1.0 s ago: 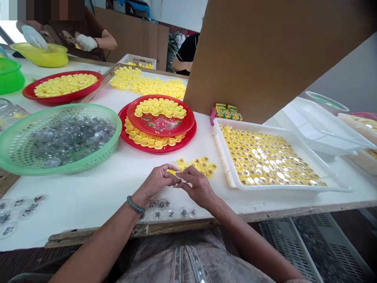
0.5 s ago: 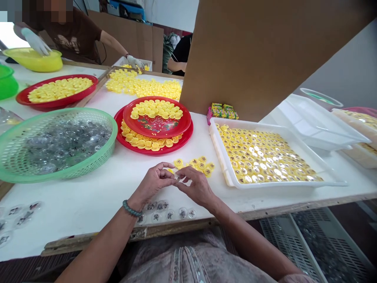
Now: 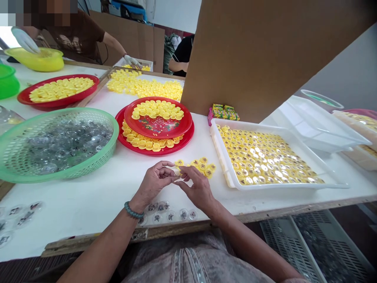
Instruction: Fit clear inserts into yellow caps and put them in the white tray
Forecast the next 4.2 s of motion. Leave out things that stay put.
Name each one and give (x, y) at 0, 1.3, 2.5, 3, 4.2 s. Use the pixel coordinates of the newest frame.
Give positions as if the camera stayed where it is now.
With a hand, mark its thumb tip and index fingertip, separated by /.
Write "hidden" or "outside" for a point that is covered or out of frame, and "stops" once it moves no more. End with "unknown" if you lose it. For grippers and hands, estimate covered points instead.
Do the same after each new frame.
yellow cap: (176, 171) (174, 175) (179, 185) (179, 186) (180, 190)
clear printed insert: (176, 171) (174, 174) (179, 185) hidden hidden
left hand: (178, 177)/(174, 166) (175, 174)/(170, 164) (179, 188)/(180, 182) (176, 187)/(179, 180) (175, 183)/(170, 174)
right hand: (178, 181)/(178, 172) (178, 177)/(179, 172) (183, 188)/(180, 184) (180, 190)/(182, 189) (182, 193)/(183, 189)

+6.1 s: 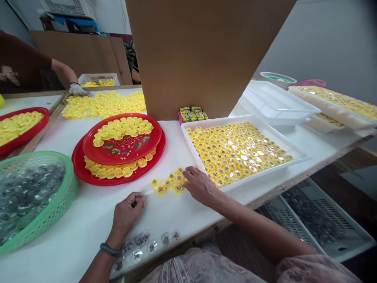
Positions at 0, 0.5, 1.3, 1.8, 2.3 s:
pair of yellow caps with inserts: (186, 180) (184, 190) (213, 142) (206, 127) hidden
right hand: (184, 183)/(183, 176) (184, 198)/(184, 189) (208, 148)/(209, 141) (205, 130)/(207, 123) (210, 129)/(208, 120)

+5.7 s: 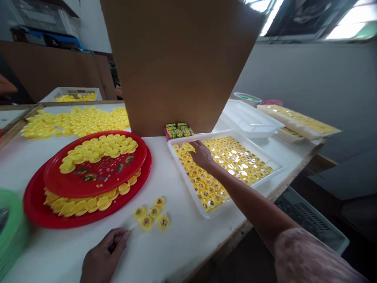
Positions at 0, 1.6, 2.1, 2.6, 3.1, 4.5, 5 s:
pair of yellow caps with inserts: (157, 208) (184, 156) (184, 151) hidden hidden hidden hidden
yellow cap with insert: (164, 222) (164, 222) (164, 222) (164, 222) (161, 225) (194, 151) hidden
yellow cap with insert: (147, 222) (147, 222) (147, 222) (147, 222) (147, 222) (192, 147) hidden
right hand: (189, 153)/(187, 145) (185, 165)/(180, 155) (186, 160)/(182, 150) (186, 159)/(183, 153) (159, 239)/(160, 222) (194, 157)/(192, 151) (200, 152)/(197, 148)

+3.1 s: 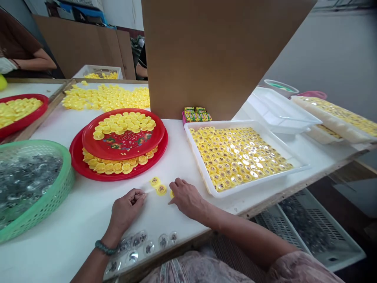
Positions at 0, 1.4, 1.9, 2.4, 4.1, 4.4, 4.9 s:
yellow cap with insert: (173, 194) (210, 137) hidden hidden hidden hidden hidden
yellow cap with insert: (161, 189) (208, 132) hidden hidden hidden hidden hidden
yellow cap with insert: (155, 182) (155, 182) (155, 182) (155, 182) (198, 145) hidden hidden
right hand: (170, 203)/(172, 191) (210, 141)/(208, 136) (216, 139)/(213, 134) (208, 140)/(206, 136) (199, 148)/(197, 144) (196, 143)/(192, 141) (154, 131)/(153, 130)

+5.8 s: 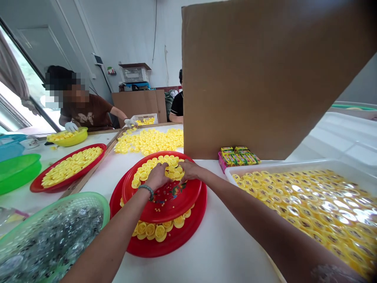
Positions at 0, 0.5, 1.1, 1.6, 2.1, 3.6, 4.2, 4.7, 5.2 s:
bunch of empty yellow caps: (174, 172) (176, 179) (179, 182) (180, 183) (181, 183) (178, 181) (201, 263) (196, 280) (201, 268)
left hand: (172, 179)/(168, 166) (173, 185)/(169, 173) (178, 190)/(175, 180) (176, 190)/(175, 182) (180, 191)/(175, 182) (180, 187)/(176, 182) (197, 276)/(198, 265) outside outside/(188, 268)
right hand: (180, 186)/(178, 167) (180, 189)/(178, 172) (182, 193)/(177, 177) (190, 189)/(178, 176) (191, 184)/(178, 176) (183, 193)/(176, 176) (219, 279)/(199, 259) outside/(192, 268) (202, 257)/(189, 241)

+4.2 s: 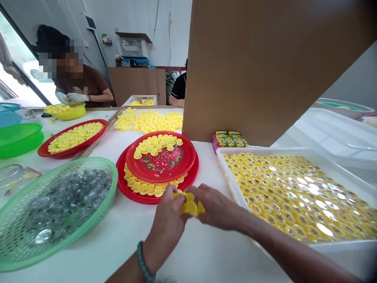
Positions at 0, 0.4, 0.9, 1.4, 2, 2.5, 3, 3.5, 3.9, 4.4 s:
bunch of empty yellow caps: (190, 204) (184, 218) (189, 212) stops
bunch of empty yellow caps: (145, 149) (145, 149) (145, 149) (145, 149) (147, 147) (150, 153) (155, 160) (148, 184) (148, 236) (159, 234)
left hand: (186, 211)/(187, 204) (184, 230)/(185, 221) (181, 231)/(180, 209) (145, 158)/(139, 149) (145, 159)/(142, 147) (149, 159)/(147, 153) unknown
right hand: (201, 211)/(189, 201) (196, 225)/(182, 211) (191, 201)/(182, 192) (151, 153)/(162, 149) (151, 158)/(154, 146) (152, 162)/(152, 150) (157, 169)/(160, 155) (154, 192)/(156, 172) (158, 245)/(156, 223) (173, 245)/(169, 229)

